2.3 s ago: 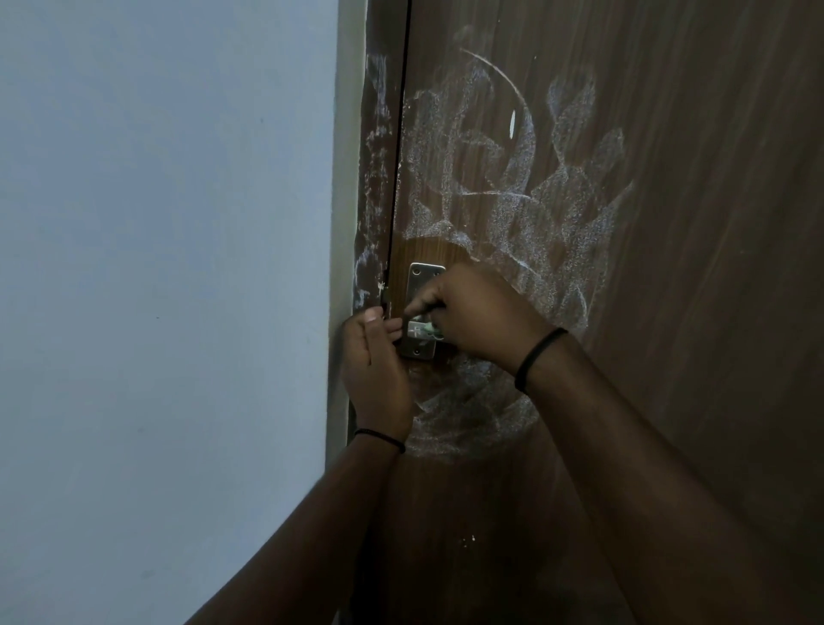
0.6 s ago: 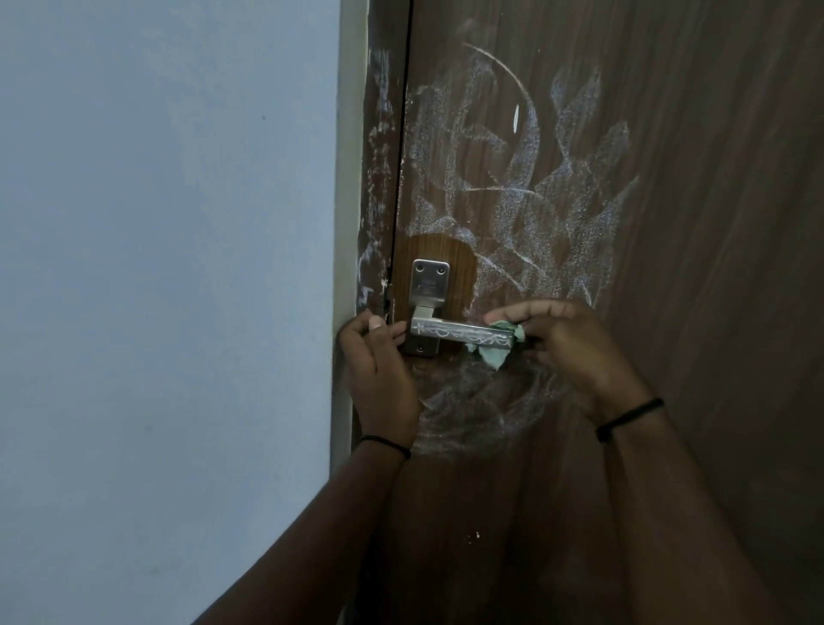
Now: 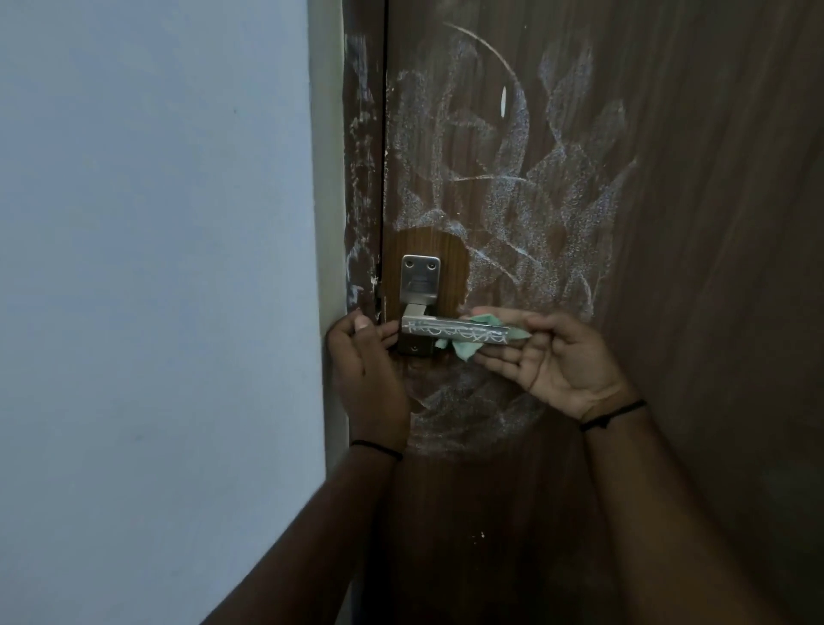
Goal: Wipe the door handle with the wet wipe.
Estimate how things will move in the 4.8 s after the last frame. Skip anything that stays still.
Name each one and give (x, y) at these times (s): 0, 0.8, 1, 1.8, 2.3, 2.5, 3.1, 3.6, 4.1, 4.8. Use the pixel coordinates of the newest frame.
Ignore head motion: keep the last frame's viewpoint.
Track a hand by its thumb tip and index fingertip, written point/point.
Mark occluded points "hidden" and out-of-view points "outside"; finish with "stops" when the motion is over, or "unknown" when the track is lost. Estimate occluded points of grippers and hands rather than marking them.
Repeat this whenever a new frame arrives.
light green wet wipe: (474, 335) (440, 337) (446, 339) (497, 382) (499, 328) (491, 320) (485, 310) (471, 321) (450, 305) (424, 312)
right hand: (520, 315)/(466, 318) (439, 352)/(441, 341) (426, 352)/(436, 338) (493, 388)/(502, 378) (507, 347)/(513, 336) (495, 337)/(500, 333) (485, 325)/(490, 325) (473, 337)/(479, 338) (456, 316)/(462, 324) (435, 325)/(439, 330)

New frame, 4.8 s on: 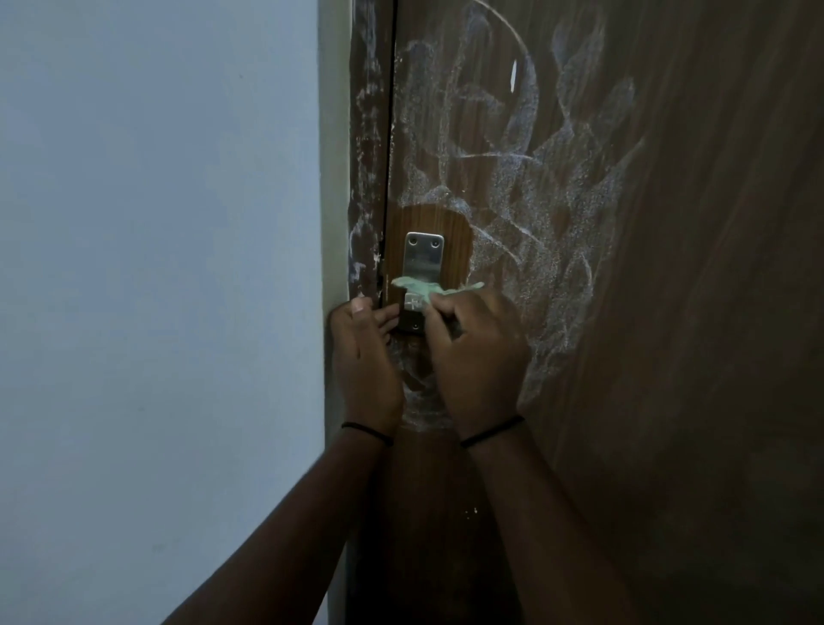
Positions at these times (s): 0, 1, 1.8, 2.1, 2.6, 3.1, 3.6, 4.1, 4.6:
light green wet wipe: (426, 290) (422, 281) (515, 303) (510, 305) (390, 287) (411, 287) (406, 295) stops
left hand: (354, 305)/(376, 298) (345, 304)/(385, 301) (373, 302)/(389, 299) (367, 306)/(395, 299) (358, 300)/(382, 289) (410, 276)/(402, 264) (393, 298)/(396, 287) stops
right hand: (437, 303)/(441, 308) (432, 299)/(435, 306) (528, 304)/(530, 286) (514, 327)/(509, 309) (408, 284)/(390, 280) (450, 271)/(430, 262) (471, 286)/(452, 280) (471, 290)/(454, 285) (457, 291)/(443, 274)

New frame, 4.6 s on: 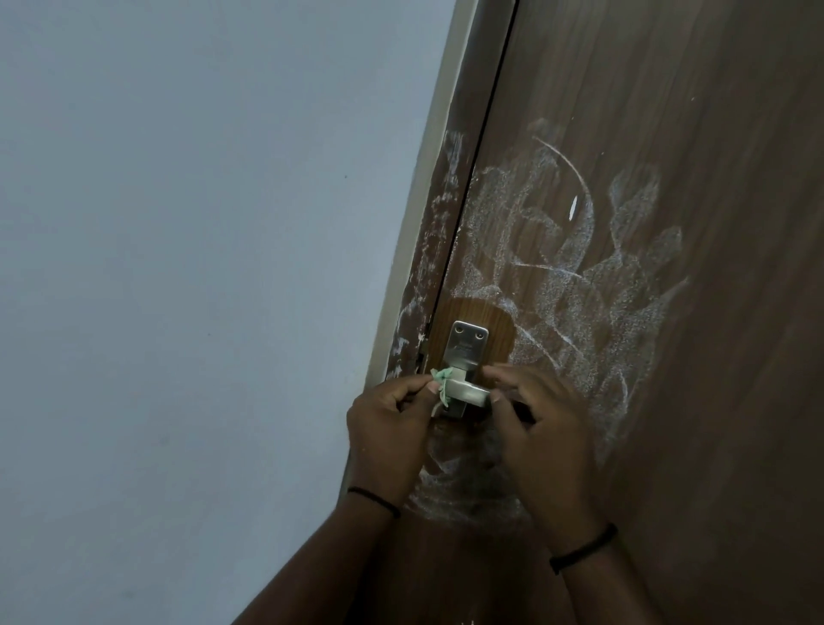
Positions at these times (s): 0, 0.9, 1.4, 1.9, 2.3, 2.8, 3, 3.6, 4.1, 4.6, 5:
light green wet wipe: (443, 384) (460, 378) (468, 380) (536, 403) (474, 415) (544, 427) (565, 423) (441, 362) (452, 365) (459, 349) (432, 398)
left hand: (431, 384)/(434, 371) (421, 353)/(452, 366) (418, 352)/(447, 365) (419, 359)/(444, 365) (419, 363)/(443, 365) (426, 368)/(451, 367) (433, 373)/(450, 364) (431, 368)/(436, 349) (439, 359)/(440, 352) (450, 337)/(451, 335) (424, 397)/(431, 399)
right hand: (497, 387)/(485, 368) (467, 368)/(461, 376) (476, 379)/(469, 394) (545, 406)/(532, 403) (476, 413)/(474, 401) (529, 431)/(531, 416) (564, 431)/(565, 415) (442, 364)/(448, 368) (487, 371)/(476, 356) (494, 380)/(483, 373) (496, 391)/(489, 383)

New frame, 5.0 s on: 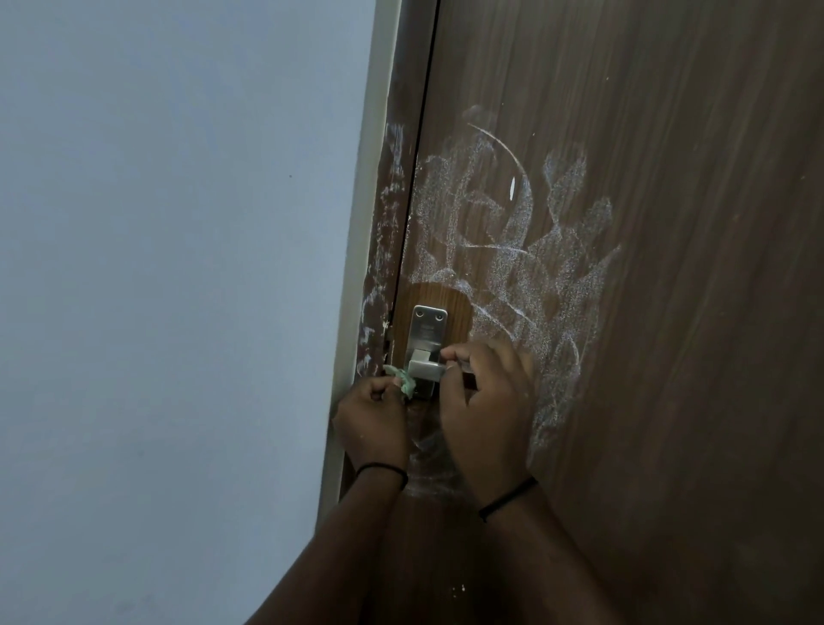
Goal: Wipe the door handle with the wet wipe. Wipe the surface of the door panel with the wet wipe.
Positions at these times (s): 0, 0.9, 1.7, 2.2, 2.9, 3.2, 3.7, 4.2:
light green wet wipe: (402, 380) (455, 307) (389, 288) (425, 263) (460, 285) (438, 268) (455, 248) (423, 223)
left hand: (395, 381)/(401, 381) (388, 316)/(412, 329) (405, 343)/(421, 320) (412, 337)/(415, 311) (428, 324)/(422, 298) (426, 329)/(421, 301) (430, 331)/(432, 305) (431, 334)/(432, 306)
right hand: (457, 366)/(450, 358) (462, 314)/(463, 280) (403, 283)/(393, 286) (429, 268)/(431, 265) (466, 288)/(463, 285) (446, 280)/(438, 275) (462, 253)/(456, 246) (430, 221)/(424, 220)

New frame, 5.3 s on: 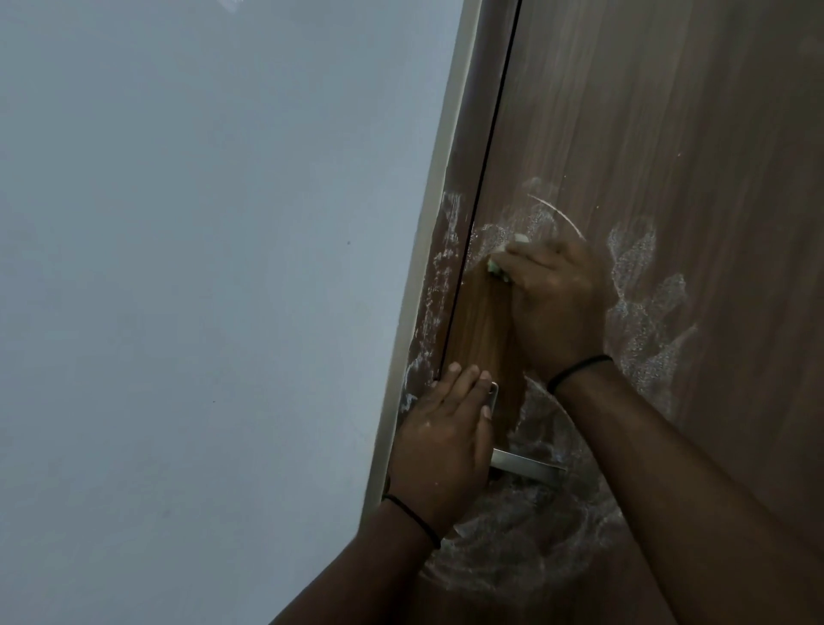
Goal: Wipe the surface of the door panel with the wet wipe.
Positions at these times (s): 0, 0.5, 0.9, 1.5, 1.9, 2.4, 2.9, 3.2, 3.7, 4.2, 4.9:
light green wet wipe: (502, 260) (478, 264) (492, 235) (470, 238) (456, 233) (515, 198) (541, 169) (514, 243) (574, 229) (552, 269) (588, 265)
left hand: (481, 412)/(485, 378) (482, 411)/(485, 376) (484, 410)/(486, 378) (482, 413)/(485, 379) (485, 411)/(486, 377) (483, 411)/(485, 380) (486, 410)/(487, 379) (485, 414)/(487, 380) (493, 413)/(490, 375) (489, 418)/(490, 374) (502, 410)/(498, 368)
right hand: (515, 262)/(503, 259) (472, 304)/(473, 259) (495, 250)/(491, 254) (476, 259)/(473, 257) (487, 272)/(470, 247) (496, 267)/(521, 210) (514, 236)/(544, 182) (503, 309)/(518, 257) (555, 291)/(572, 243) (533, 333)/(550, 283) (570, 325)/(586, 275)

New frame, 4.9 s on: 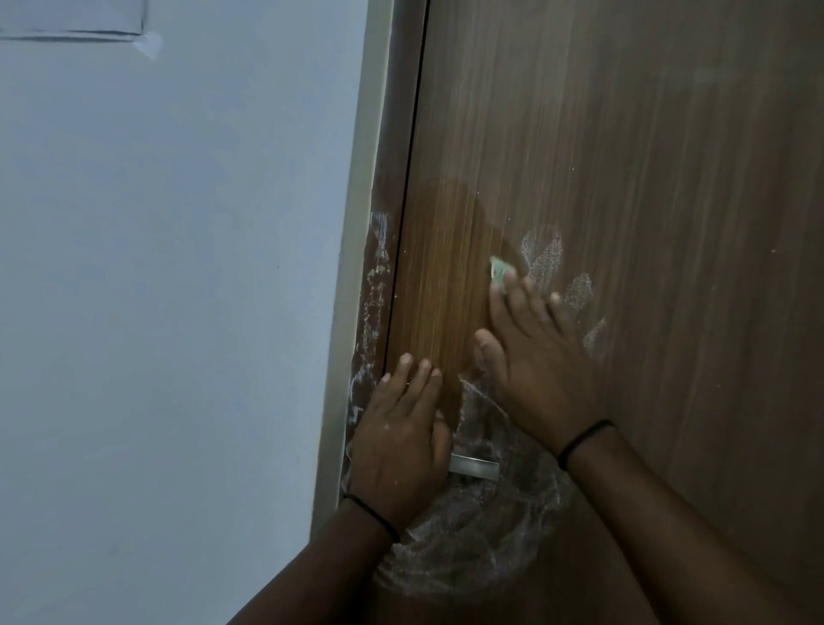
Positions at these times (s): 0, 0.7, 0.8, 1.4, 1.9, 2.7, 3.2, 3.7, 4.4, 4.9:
light green wet wipe: (501, 272) (490, 252) (535, 239) (522, 270) (563, 299) (504, 336) (550, 308) (542, 325) (542, 329) (450, 384)
left hand: (436, 412)/(434, 373) (447, 334)/(443, 288) (445, 336)/(444, 287) (451, 350)/(444, 297) (445, 350)/(445, 298) (425, 357)/(442, 301) (432, 362)/(443, 302) (434, 364)/(442, 305) (431, 367)/(443, 309) (426, 367)/(431, 302)
right hand: (488, 327)/(503, 280) (490, 308)/(495, 262) (521, 297)/(533, 250) (501, 331)/(520, 283) (543, 357)/(559, 310) (503, 396)/(507, 349) (532, 371)/(546, 321) (530, 391)/(540, 339) (525, 388)/(537, 344) (455, 439)/(457, 394)

